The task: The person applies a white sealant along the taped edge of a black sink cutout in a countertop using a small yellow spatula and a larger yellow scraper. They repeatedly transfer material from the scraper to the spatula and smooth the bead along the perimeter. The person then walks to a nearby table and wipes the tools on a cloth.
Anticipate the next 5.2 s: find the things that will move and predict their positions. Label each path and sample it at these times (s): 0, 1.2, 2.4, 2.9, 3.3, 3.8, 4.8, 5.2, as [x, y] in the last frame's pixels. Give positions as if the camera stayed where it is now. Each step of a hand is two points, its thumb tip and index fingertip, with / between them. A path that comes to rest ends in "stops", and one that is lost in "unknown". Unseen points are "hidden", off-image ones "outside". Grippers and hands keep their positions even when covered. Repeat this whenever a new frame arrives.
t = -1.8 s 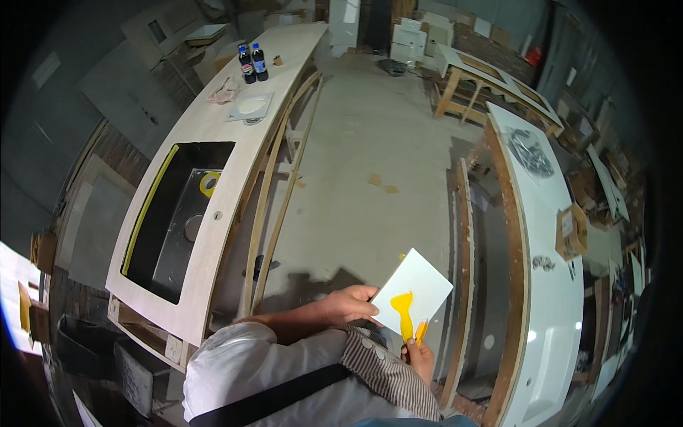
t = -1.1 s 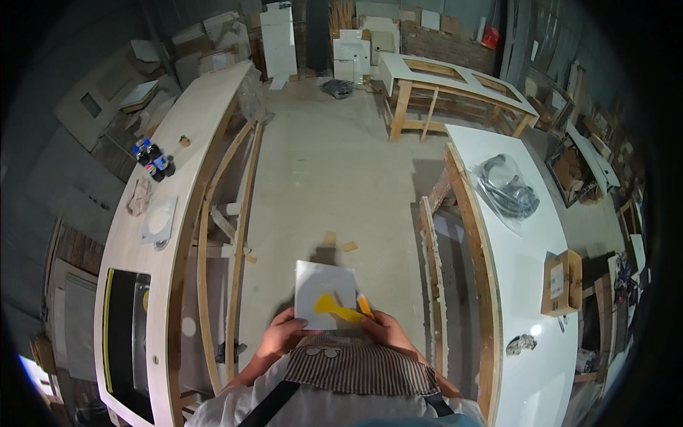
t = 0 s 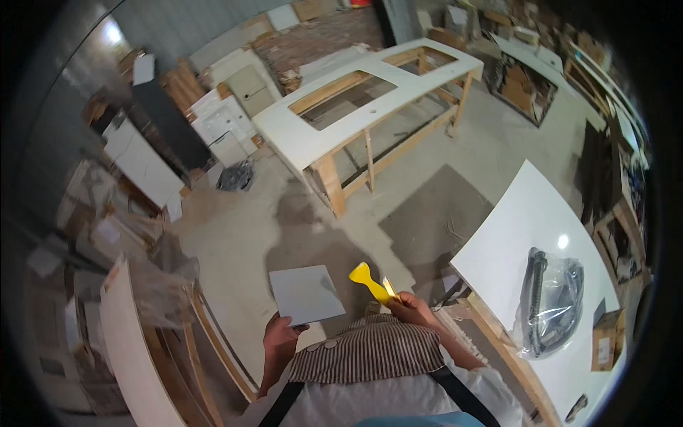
white square tile: [306, 295] [449, 115] [584, 150] [606, 177] [615, 202] [620, 192] stops
large yellow scraper: [369, 282] [485, 133] [585, 164] [610, 188] [629, 212] [629, 190] [636, 192] [638, 201]
small yellow spatula: [391, 290] [492, 144] [586, 171] [613, 196] [632, 218] [633, 200] [639, 201] [640, 204]
left hand: [287, 320]/[293, 305] [442, 91]/[448, 96] [584, 126]/[585, 131] [609, 159]/[609, 162] [618, 189]/[618, 191] [631, 189]/[629, 199] [638, 202]/[639, 206] [640, 205]/[639, 209]
right hand: [391, 306]/[390, 311] [486, 143]/[484, 147] [583, 166]/[581, 167] [611, 192]/[609, 193] [629, 214]/[629, 214] [632, 197]/[631, 198] [637, 222]/[636, 222] unknown

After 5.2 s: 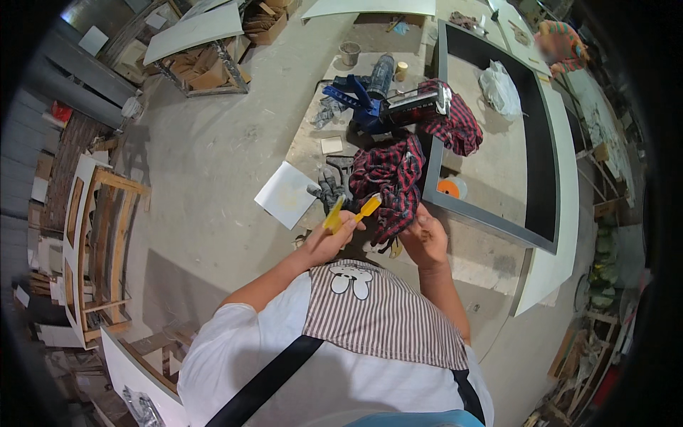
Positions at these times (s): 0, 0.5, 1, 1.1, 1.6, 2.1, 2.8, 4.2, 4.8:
large yellow scraper: [334, 216] [378, 202] [405, 200] [405, 203] [331, 195] [361, 176] [352, 163] [360, 162] [369, 181]
small yellow spatula: [369, 207] hidden hidden hidden [346, 194] [373, 187] [376, 157] [378, 163] [379, 180]
red and black plaid cloth: [388, 185] [384, 176] [392, 173] [393, 173] [414, 179] [426, 179] [407, 170] [395, 167] [390, 165]
left hand: [354, 220]/[359, 229] [379, 206]/[378, 210] [396, 209]/[393, 213] [393, 213]/[390, 217] [339, 202]/[337, 213] [367, 191]/[362, 205] [360, 169]/[359, 183] [364, 173]/[361, 188] [369, 185]/[366, 196]
right hand: [411, 214]/[400, 194] [395, 187]/[392, 179] [423, 184]/[417, 181] [424, 184]/[415, 182] [455, 182]/[446, 172] [463, 195]/[462, 183] [421, 164]/[422, 153] [385, 192]/[407, 176] [409, 181]/[397, 178]

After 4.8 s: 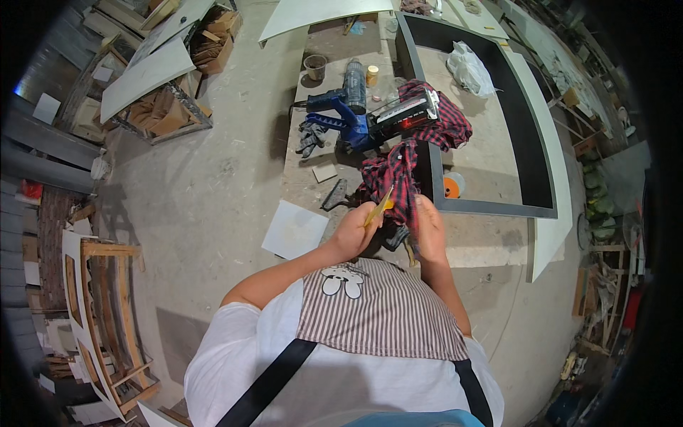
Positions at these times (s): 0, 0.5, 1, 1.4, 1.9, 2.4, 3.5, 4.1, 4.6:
large yellow scraper: [379, 207] [381, 201] [374, 175] [385, 187] [345, 174] [383, 212] [331, 177] [380, 212] [353, 182]
small yellow spatula: [388, 204] hidden hidden hidden [385, 194] [382, 200] [375, 195] [389, 208] [385, 199]
red and black plaid cloth: [391, 181] [395, 178] [399, 159] [398, 165] [401, 176] [400, 174] [395, 178] [387, 183] [391, 178]
left hand: [380, 212]/[378, 222] [389, 213]/[386, 223] [388, 194]/[388, 200] [391, 204]/[390, 214] [375, 200]/[372, 215] [371, 211]/[368, 205] [365, 200]/[362, 217] [382, 213]/[371, 222] [376, 204]/[370, 220]
right hand: [418, 198]/[405, 197] [402, 195]/[395, 188] [400, 178]/[391, 168] [401, 182]/[391, 179] [422, 176]/[421, 185] [399, 191]/[394, 190] [411, 187]/[407, 182] [396, 193]/[394, 184] [405, 193]/[403, 187]

